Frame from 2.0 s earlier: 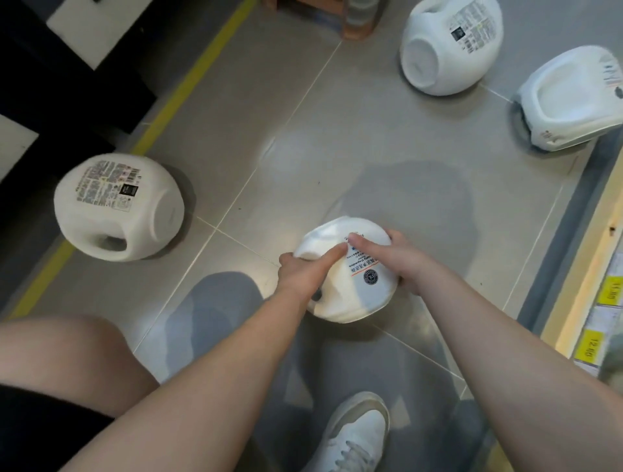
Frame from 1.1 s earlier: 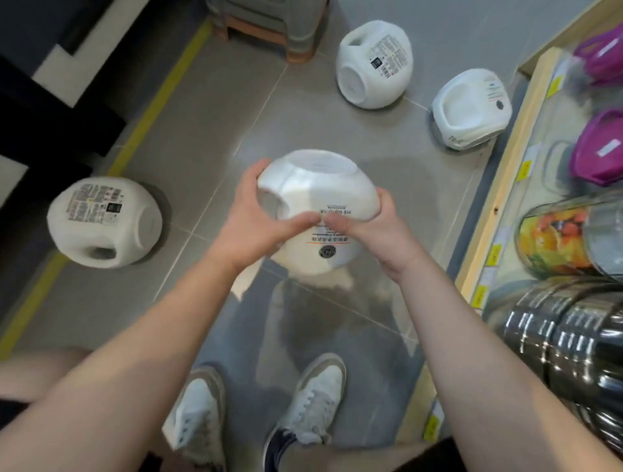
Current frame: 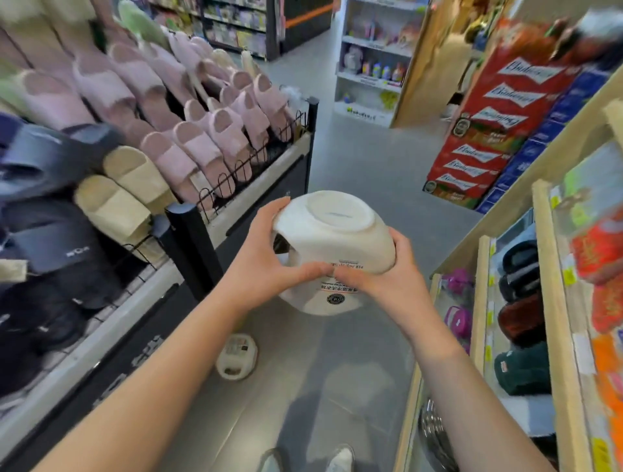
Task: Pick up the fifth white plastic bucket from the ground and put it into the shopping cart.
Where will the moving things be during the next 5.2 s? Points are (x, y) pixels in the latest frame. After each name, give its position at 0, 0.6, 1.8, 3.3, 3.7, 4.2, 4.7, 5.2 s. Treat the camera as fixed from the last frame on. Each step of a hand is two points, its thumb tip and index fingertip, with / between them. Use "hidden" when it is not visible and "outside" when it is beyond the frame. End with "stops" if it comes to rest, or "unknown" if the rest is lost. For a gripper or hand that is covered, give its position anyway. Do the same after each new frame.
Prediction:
white plastic detergent bucket: (333, 251) (190, 272) hidden hidden hidden hidden hidden hidden
left hand: (330, 268)/(292, 199) (199, 291)/(116, 228) unknown
right hand: (335, 274)/(375, 228) (210, 300)/(232, 214) unknown

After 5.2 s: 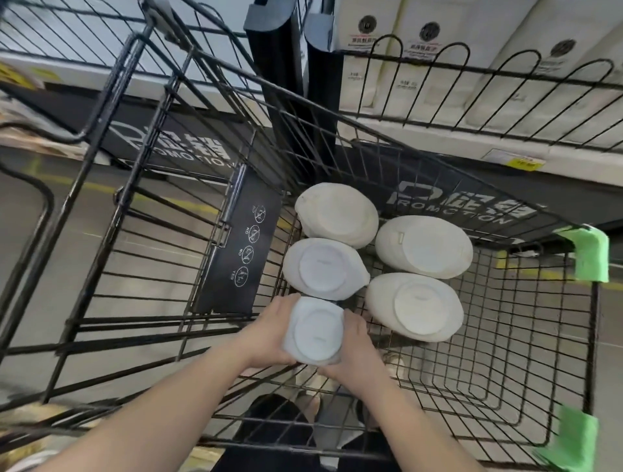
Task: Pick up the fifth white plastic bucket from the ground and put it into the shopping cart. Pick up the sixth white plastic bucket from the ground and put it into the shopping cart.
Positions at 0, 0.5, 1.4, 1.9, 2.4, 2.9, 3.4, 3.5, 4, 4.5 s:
left hand: (301, 356)/(300, 297) (294, 358)/(296, 290) (311, 342)/(302, 274) (553, 225)/(523, 90) unknown
right hand: (313, 364)/(334, 314) (313, 357)/(334, 307) (325, 329)/(360, 283) (619, 269)/outside unknown

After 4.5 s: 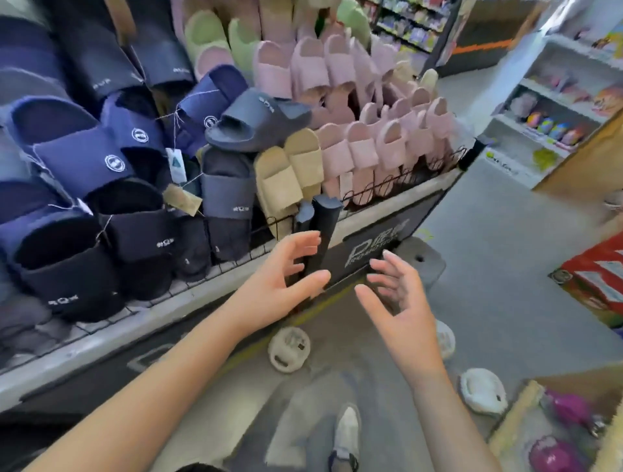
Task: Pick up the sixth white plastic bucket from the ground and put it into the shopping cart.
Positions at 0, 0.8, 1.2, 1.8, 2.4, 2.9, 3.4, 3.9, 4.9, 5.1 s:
white plastic detergent bucket: (289, 349) (289, 349) (289, 349) (290, 350) (301, 336) (324, 297) (354, 247) (335, 205) outside hidden
left hand: (328, 268)/(321, 232) (288, 328)/(273, 328) (284, 343)/(269, 352) (288, 346)/(280, 351) (304, 335)/(279, 331) (327, 303)/(289, 281) (364, 264)/(310, 211) (333, 227)/(272, 161) unknown
right hand: (358, 289)/(380, 252) (305, 310)/(307, 295) (292, 335)/(293, 322) (286, 339)/(291, 336) (306, 332)/(309, 323) (334, 298)/(342, 276) (373, 267)/(391, 218) (358, 232)/(375, 162) outside unknown

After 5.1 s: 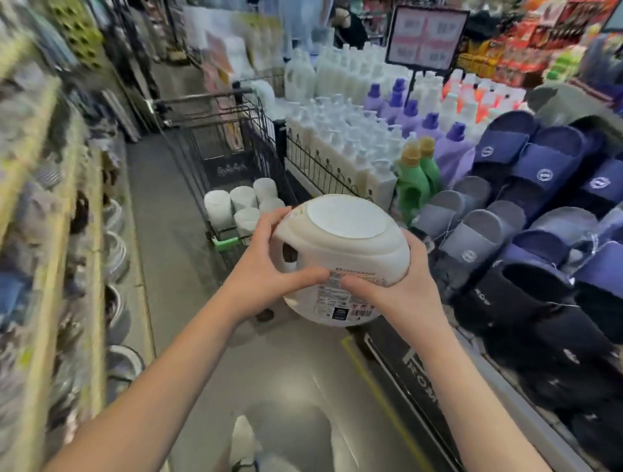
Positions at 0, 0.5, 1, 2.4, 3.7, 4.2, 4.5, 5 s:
white plastic detergent bucket: (340, 258) (198, 170) (169, 141) (196, 115) (223, 199) (220, 206) (223, 212) (225, 220)
left hand: (331, 276)/(295, 209) (195, 188)/(178, 146) (165, 153)/(149, 126) (193, 129)/(211, 117) (212, 197)/(235, 192) (207, 208)/(233, 203) (209, 213)/(234, 210) (214, 224)/(239, 214)
right hand: (346, 287)/(388, 230) (198, 189)/(236, 150) (171, 153)/(201, 126) (186, 127)/(223, 119) (207, 202)/(237, 212) (206, 213)/(238, 211) (209, 221)/(240, 218) (213, 225)/(242, 226)

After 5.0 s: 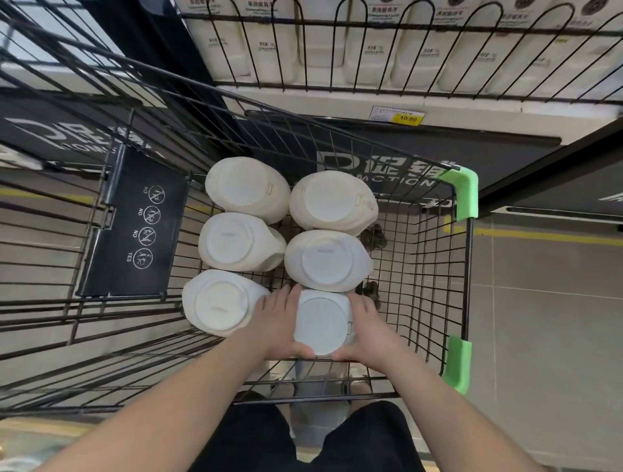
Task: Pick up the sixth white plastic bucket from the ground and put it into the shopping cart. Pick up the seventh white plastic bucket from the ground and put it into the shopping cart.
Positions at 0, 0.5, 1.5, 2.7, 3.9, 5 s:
white plastic detergent bucket: (322, 322) (325, 337) hidden hidden hidden hidden
left hand: (315, 348)/(297, 278) (334, 307)/(317, 249) unknown
right hand: (328, 354)/(343, 290) (347, 308)/(369, 259) unknown

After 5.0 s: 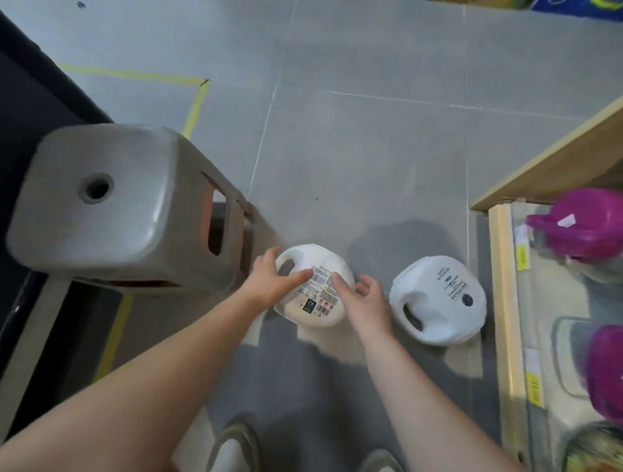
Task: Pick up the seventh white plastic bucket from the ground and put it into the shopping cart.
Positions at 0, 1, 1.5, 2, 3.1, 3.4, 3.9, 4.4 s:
white plastic detergent bucket: (313, 285) (330, 293) (481, 42) hidden hidden hidden hidden hidden
left hand: (311, 272)/(281, 249) (333, 300)/(290, 267) unknown
right hand: (332, 278)/(355, 279) (333, 299)/(369, 299) unknown

